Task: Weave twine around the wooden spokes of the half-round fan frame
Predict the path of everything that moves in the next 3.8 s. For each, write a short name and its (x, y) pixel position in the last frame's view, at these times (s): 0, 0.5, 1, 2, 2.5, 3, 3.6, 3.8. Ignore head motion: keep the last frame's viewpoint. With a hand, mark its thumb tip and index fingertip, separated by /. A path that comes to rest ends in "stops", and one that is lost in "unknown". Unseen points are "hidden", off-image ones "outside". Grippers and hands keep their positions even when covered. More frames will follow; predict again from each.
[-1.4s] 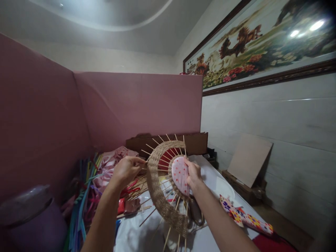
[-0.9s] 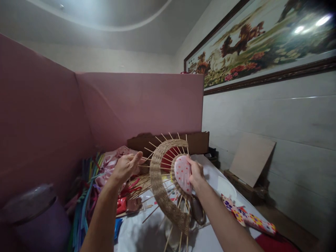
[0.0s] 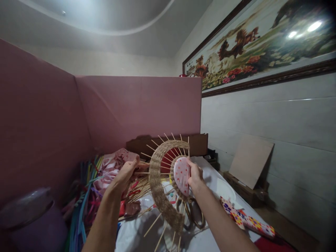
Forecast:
half-round woven fan frame with pink center: (171, 178) (172, 176) (173, 175) (175, 171) (177, 169) (178, 167) stops
tan twine strand: (141, 161) (147, 166) (151, 167) (153, 164) (152, 163) (155, 167) (157, 169) (158, 169)
left hand: (141, 157)/(151, 169) (146, 167)/(148, 167) (149, 168)/(153, 168) (154, 165)/(157, 165) (151, 162)/(153, 172) (152, 170)/(153, 174) (154, 171)/(155, 176) (154, 172)/(158, 173)
right hand: (186, 156)/(189, 162) (187, 158)/(190, 163) (190, 157)/(191, 162) (192, 158)/(191, 162) (195, 157)/(196, 162) (198, 156)/(198, 162) (199, 156)/(199, 162) (201, 156)/(200, 163)

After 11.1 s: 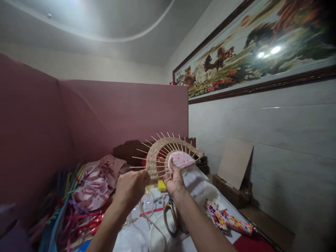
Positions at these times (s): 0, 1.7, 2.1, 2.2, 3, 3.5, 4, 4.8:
half-round woven fan frame with pink center: hidden (184, 152) (183, 154) (182, 154) (186, 153) (187, 151) (185, 148) (175, 152)
tan twine strand: (148, 172) (148, 171) (153, 175) (154, 175) (152, 174) (155, 177) (152, 175) (146, 173)
left hand: (148, 178)/(147, 179) (139, 175)/(145, 176) (146, 183)/(152, 182) (147, 183)/(153, 182) (147, 181)/(150, 185) (153, 183)/(155, 189) (150, 176)/(151, 181) (141, 172)/(143, 172)

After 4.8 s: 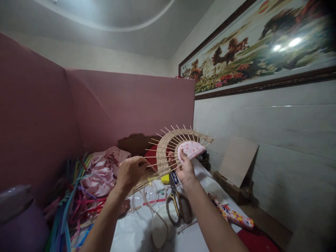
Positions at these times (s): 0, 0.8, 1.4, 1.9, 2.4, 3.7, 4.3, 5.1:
half-round woven fan frame with pink center: (180, 146) (177, 154) (181, 152) (182, 150) (184, 147) (186, 147) stops
tan twine strand: (150, 165) (152, 158) (154, 156) (162, 167) (162, 165) (160, 162) stops
left hand: (146, 164)/(148, 164) (147, 157)/(148, 159) (150, 160)/(151, 160) (163, 172)/(163, 172) (160, 166)/(161, 170) (162, 163)/(158, 161) stops
right hand: (180, 150)/(177, 150) (182, 153)/(179, 154) (185, 154)/(183, 153) (185, 151)/(181, 151) (187, 149)/(183, 148) stops

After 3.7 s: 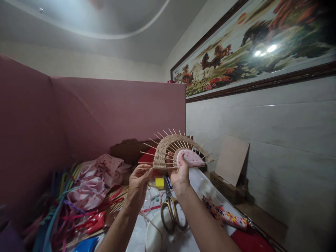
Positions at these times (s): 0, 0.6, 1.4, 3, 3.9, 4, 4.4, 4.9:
half-round woven fan frame with pink center: (177, 151) (177, 151) (179, 150) (178, 150) (171, 154) (171, 154) (167, 154) (164, 155)
tan twine strand: (151, 168) (151, 168) (150, 168) (151, 170) (143, 170) (142, 169) (140, 168) hidden
left hand: (153, 170)/(150, 167) (153, 170)/(151, 167) (154, 170)/(150, 168) (154, 170)/(153, 169) (139, 169)/(138, 170) stops
right hand: (179, 153)/(173, 153) (179, 152)/(171, 152) (179, 152)/(172, 152) (179, 152)/(173, 152) (173, 153)/(170, 156) (173, 153)/(170, 157) (170, 155)/(166, 157) (168, 154)/(164, 157)

